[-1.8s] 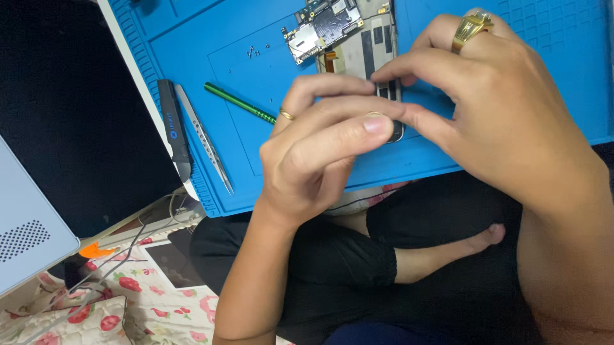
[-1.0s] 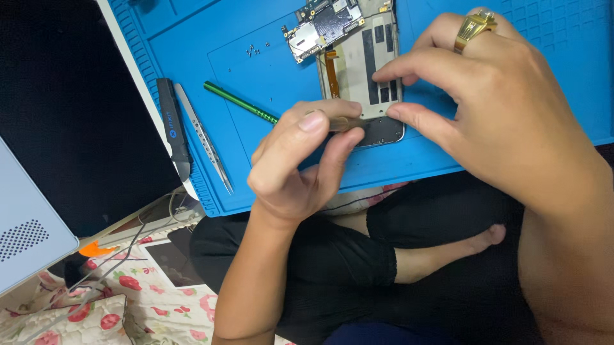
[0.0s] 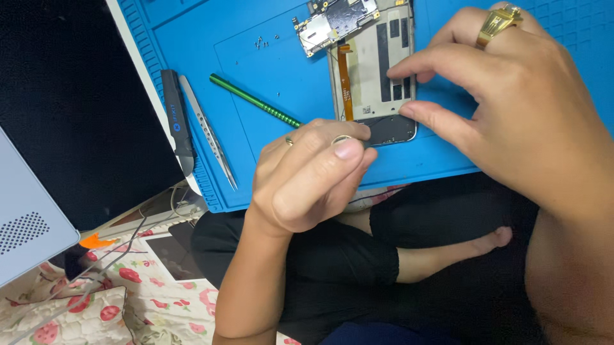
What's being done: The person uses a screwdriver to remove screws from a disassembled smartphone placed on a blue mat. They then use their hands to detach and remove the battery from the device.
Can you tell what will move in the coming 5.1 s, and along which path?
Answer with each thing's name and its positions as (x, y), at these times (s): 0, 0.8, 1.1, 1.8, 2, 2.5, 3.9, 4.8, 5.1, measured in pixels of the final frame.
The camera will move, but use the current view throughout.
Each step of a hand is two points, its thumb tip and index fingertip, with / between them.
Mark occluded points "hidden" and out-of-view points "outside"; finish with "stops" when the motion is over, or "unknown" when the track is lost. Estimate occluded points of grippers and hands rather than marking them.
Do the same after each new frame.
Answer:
gold precision screwdriver: (347, 141) (359, 142) (364, 144) (369, 130) (347, 144) (153, 69) (266, 100) (282, 100) (275, 101)
left hand: (370, 156)/(352, 147) (369, 146)/(370, 148) (370, 148)/(374, 155) (356, 154)/(376, 141) (366, 156)/(358, 149) (172, 66)/(154, 61) (281, 111)/(258, 95) (295, 114)/(271, 98) (287, 116)/(264, 98)
right hand: (405, 110)/(400, 77) (401, 107)/(399, 72) (400, 109)/(399, 75) (402, 109)/(399, 75) (399, 110)/(396, 75) (405, 105)/(401, 76) (361, 115)/(379, 78) (364, 103)/(381, 104) (367, 102)/(375, 104)

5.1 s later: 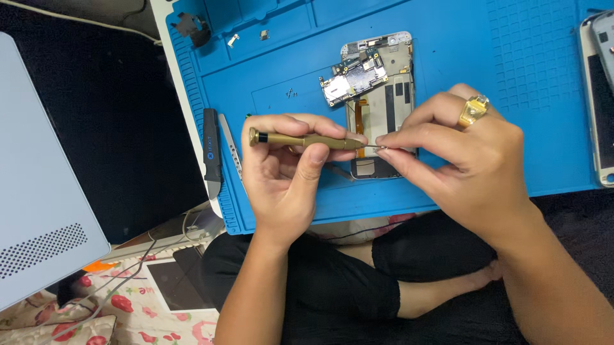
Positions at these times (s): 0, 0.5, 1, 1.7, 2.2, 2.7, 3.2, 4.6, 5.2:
gold precision screwdriver: (311, 141) (306, 146) (299, 150) (303, 151) (327, 157) (369, 164) hidden (379, 158) (306, 145)
left hand: (320, 152)/(302, 139) (316, 155)/(299, 142) (309, 158)/(291, 146) (317, 158)/(295, 146) (354, 166)/(291, 133) (383, 182)/(357, 159) (398, 164)/(414, 165) (390, 169)/(390, 149) (329, 155)/(260, 118)
right hand: (377, 145)/(383, 147) (376, 148)/(377, 146) (374, 167)/(380, 160) (373, 162)/(378, 157) (404, 136)/(398, 119) (399, 139)/(395, 126) (395, 138)/(399, 123) (407, 129)/(395, 123) (364, 170)/(372, 159)

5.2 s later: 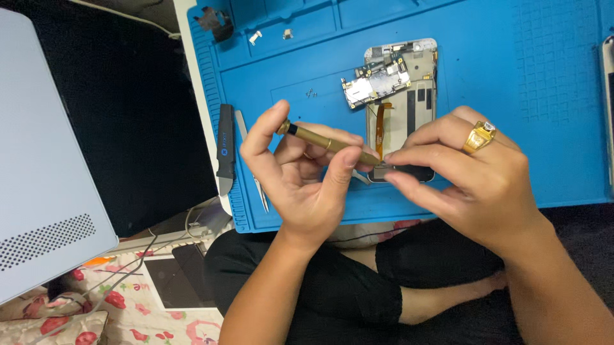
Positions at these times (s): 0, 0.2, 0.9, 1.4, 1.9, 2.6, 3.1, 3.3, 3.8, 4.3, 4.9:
gold precision screwdriver: (332, 145) (333, 146) (342, 152) (411, 187) (426, 185) (422, 192) (419, 196) (417, 192) (375, 171) (331, 150) (237, 97)
left hand: (354, 156)/(288, 115) (354, 155)/(287, 118) (364, 165)/(299, 128) (418, 201)/(414, 189) (428, 202)/(438, 192) (427, 205)/(458, 200) (420, 183)/(464, 209) (436, 190)/(462, 202) (429, 208)/(460, 205) (347, 158)/(356, 153) (242, 105)/(199, 77)
right hand: (385, 173)/(394, 163) (390, 168)/(399, 168) (384, 176)/(408, 174) (421, 163)/(418, 135) (420, 162)/(419, 136) (418, 158)/(414, 135) (422, 158)/(417, 134) (421, 157)/(417, 135) (418, 156)/(416, 134) (422, 162)/(416, 135) (424, 145)/(419, 137)

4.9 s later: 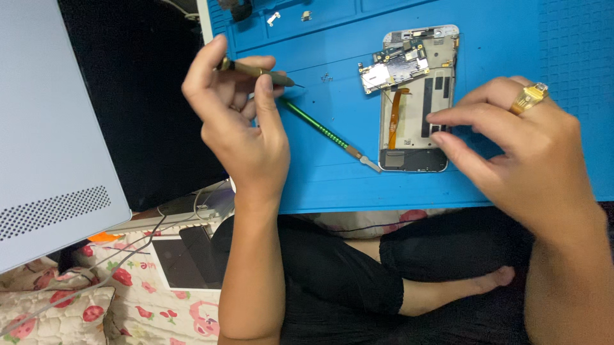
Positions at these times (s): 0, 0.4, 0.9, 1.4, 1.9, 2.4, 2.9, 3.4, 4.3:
gold precision screwdriver: (257, 73) (339, 113) (351, 116) (360, 129) hidden hidden hidden hidden (314, 195)
left hand: (261, 82)/(222, 50) (338, 118)/(289, 78) (352, 121)/(304, 84) (360, 139)/(316, 108) (407, 175)/(407, 160) (420, 179)/(452, 178) (430, 184)/(454, 177) (431, 186)/(457, 182) (314, 226)/(308, 184)
right hand: (440, 132)/(436, 124) (390, 154)/(404, 132) (396, 145)/(412, 146) (393, 151)/(413, 140) (427, 147)/(428, 121) (428, 144)/(429, 123) (429, 142)/(429, 123) (430, 144)/(429, 125) (442, 128)/(430, 106)

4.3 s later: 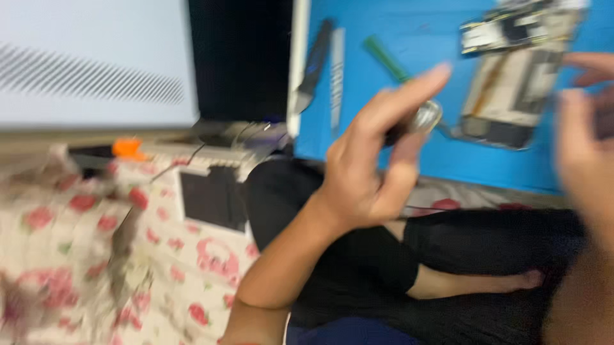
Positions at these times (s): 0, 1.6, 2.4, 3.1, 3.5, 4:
disassembled smartphone frame: (518, 69) (518, 69) (539, 63) (558, 102) (568, 104) (552, 99)
phone motherboard with silver shields: (505, 31) (505, 31) (505, 31) (495, 82) (499, 107) (488, 101)
green-handled craft knife: (398, 74) (398, 74) (405, 105) (328, 85) stops
left hand: (404, 152)/(420, 102) (210, 197)/(203, 208) (393, 122)/(415, 105) (356, 93)/(348, 78) (512, 168)/(527, 74) (480, 142)/(503, 68)

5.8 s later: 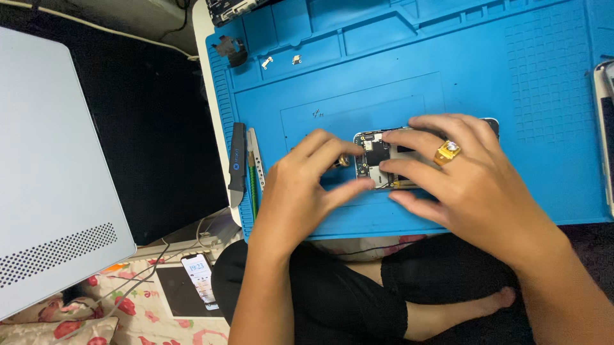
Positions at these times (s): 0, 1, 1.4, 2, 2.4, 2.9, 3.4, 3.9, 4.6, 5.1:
gold precision screwdriver: (339, 162) (340, 172) (338, 164) (346, 165) (339, 159) (343, 157) (343, 159) (338, 161) (337, 176) (334, 175)
left hand: (374, 189)/(362, 161) (359, 174)/(368, 163) (362, 172)/(356, 152) (367, 171)/(368, 149) (377, 174)/(356, 156) (356, 160)/(360, 140) (354, 164)/(357, 144) (347, 165)/(356, 141) (372, 174)/(358, 155) (372, 178)/(351, 146)
right hand: (391, 196)/(390, 170) (402, 193)/(388, 177) (404, 192)/(391, 160) (404, 188)/(390, 168) (402, 187)/(390, 167) (403, 189)/(393, 169) (377, 191)/(389, 170) (375, 184)/(394, 175) (378, 183)/(396, 174) (397, 196)/(400, 154)

